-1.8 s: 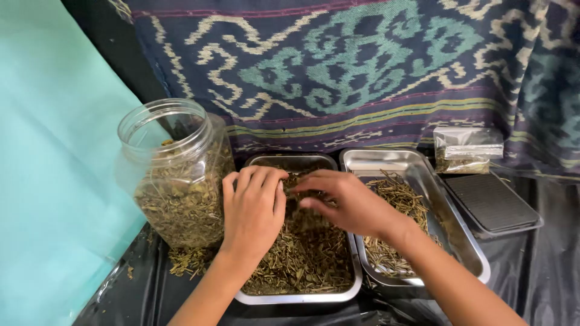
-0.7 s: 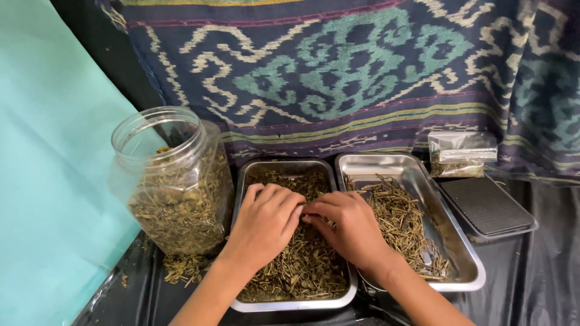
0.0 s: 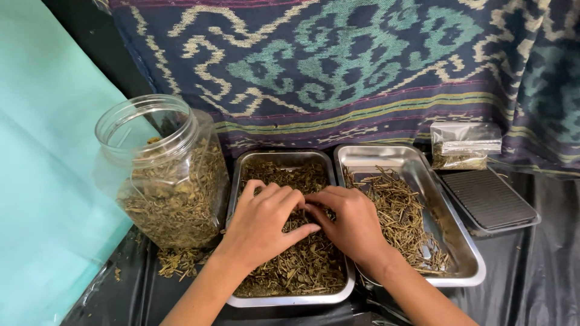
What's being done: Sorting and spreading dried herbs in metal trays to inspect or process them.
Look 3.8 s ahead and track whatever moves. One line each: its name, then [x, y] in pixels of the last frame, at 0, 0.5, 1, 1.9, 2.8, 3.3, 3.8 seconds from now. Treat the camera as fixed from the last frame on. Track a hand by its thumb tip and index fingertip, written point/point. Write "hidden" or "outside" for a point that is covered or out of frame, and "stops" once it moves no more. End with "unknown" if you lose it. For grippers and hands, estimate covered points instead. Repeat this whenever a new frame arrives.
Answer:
left hand: [316, 221]/[302, 208] [294, 216]/[298, 211] [299, 218]/[296, 213] [299, 212]/[300, 205] [288, 203]/[287, 198] [308, 222]/[302, 216] [299, 208]/[299, 204]
right hand: [311, 208]/[308, 202] [314, 207]/[308, 193] [312, 205]/[309, 193] [312, 216]/[312, 206] [318, 222]/[314, 213] [327, 208]/[327, 203] [359, 195]/[361, 194]

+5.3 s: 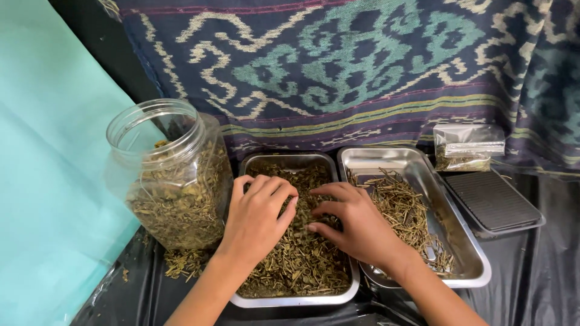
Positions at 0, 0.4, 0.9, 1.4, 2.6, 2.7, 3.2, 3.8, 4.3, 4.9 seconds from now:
thin pale herb stem: hidden hidden hidden [316, 219] [314, 215] [316, 221] [338, 195] hidden hidden hidden
left hand: [295, 195]/[295, 196] [295, 196]/[296, 196] [295, 196]/[296, 196] [297, 197]/[296, 198] [311, 212]/[308, 204] [316, 221]/[313, 214] [300, 204]/[299, 198] [298, 211]/[292, 195] [288, 208]/[289, 204] [235, 145]/[234, 137]
right hand: [313, 228]/[315, 219] [313, 236]/[315, 220] [321, 258]/[327, 235] [322, 221]/[324, 216] [317, 225]/[321, 224] [319, 230]/[323, 226] [345, 200]/[344, 197] [356, 204]/[356, 198] [343, 206]/[345, 203] [331, 213]/[329, 206]

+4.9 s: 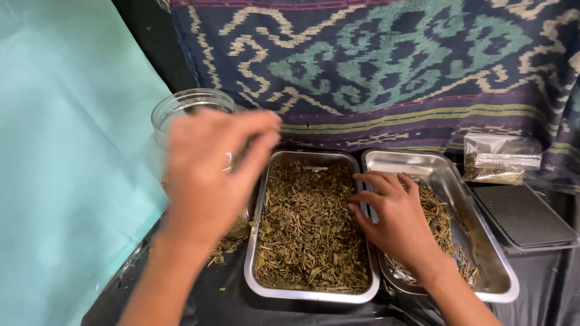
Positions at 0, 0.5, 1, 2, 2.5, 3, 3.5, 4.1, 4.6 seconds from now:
short dried herb stem: hidden hidden hidden [338, 199] [370, 181] hidden hidden hidden hidden
left hand: [272, 133]/[273, 124] [230, 101]/[231, 99] [310, 201]/[309, 198] [319, 203]/[318, 203] [317, 192]/[315, 188] [326, 196]/[331, 190] [203, 105]/[200, 104] [325, 196]/[325, 181] [324, 204]/[321, 200]
right hand: [354, 210]/[352, 203] [351, 213]/[350, 205] [351, 210]/[350, 204] [343, 200]/[343, 198] [373, 184]/[376, 186] [347, 209]/[347, 205] [345, 213]/[346, 208] [345, 215]/[345, 208] [342, 221]/[340, 213]

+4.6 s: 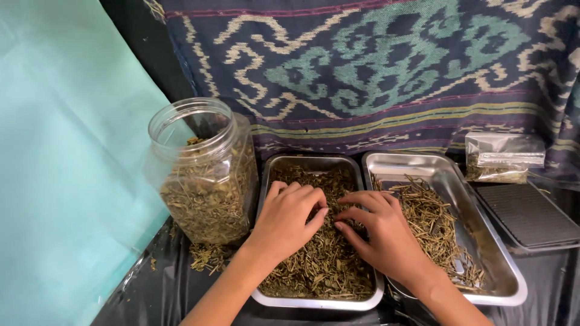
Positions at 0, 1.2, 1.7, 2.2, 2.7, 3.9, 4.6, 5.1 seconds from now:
left hand: [323, 211]/[320, 207] [328, 218]/[322, 209] [338, 214]/[338, 210] [318, 197]/[316, 199] [321, 204]/[320, 199] [321, 205]/[319, 206] [330, 209]/[328, 209] [334, 217]/[334, 212]
right hand: [341, 229]/[340, 220] [343, 227]/[339, 212] [344, 222]/[345, 211] [376, 202]/[385, 203] [342, 230]/[339, 224] [347, 225]/[350, 222] [346, 229]/[346, 225] [345, 220]/[342, 220]

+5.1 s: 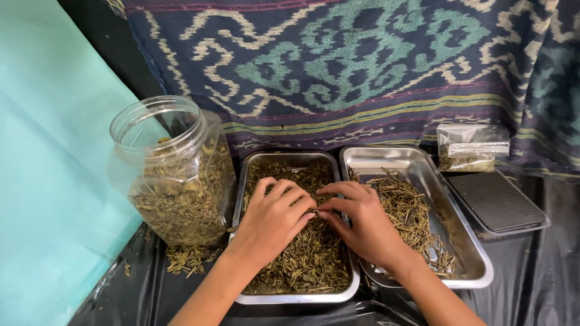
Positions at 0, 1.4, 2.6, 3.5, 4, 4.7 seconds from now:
left hand: [311, 211]/[312, 206] [219, 122]/[217, 109] [310, 213]/[308, 202] [313, 212]/[310, 208] [311, 208]/[308, 204] [307, 206]/[305, 203]

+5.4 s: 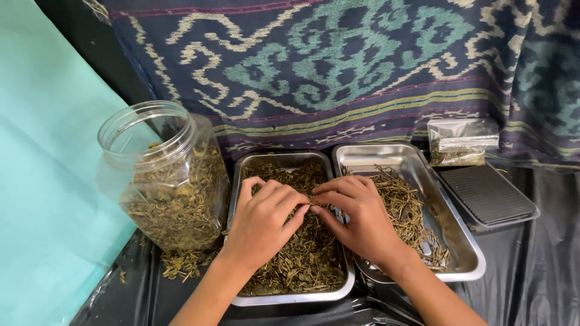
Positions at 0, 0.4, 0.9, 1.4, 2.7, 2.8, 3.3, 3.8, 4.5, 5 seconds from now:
small dried herb sprig: [311, 205] [349, 178] hidden hidden hidden hidden hidden hidden hidden hidden
left hand: [304, 207]/[304, 201] [296, 192]/[299, 187] [287, 193]/[287, 194] [295, 200]/[296, 197] [308, 221]/[305, 218] [308, 217]/[307, 212] [312, 215]/[313, 202] [311, 212]/[311, 205] stops
right hand: [316, 212]/[315, 203] [353, 183]/[353, 180] [327, 219]/[327, 213] [326, 208]/[327, 207] [327, 213]/[331, 211] [331, 211]/[330, 210] [323, 215]/[324, 213] [322, 214]/[323, 209] [320, 212]/[323, 205] [320, 214]/[318, 206]

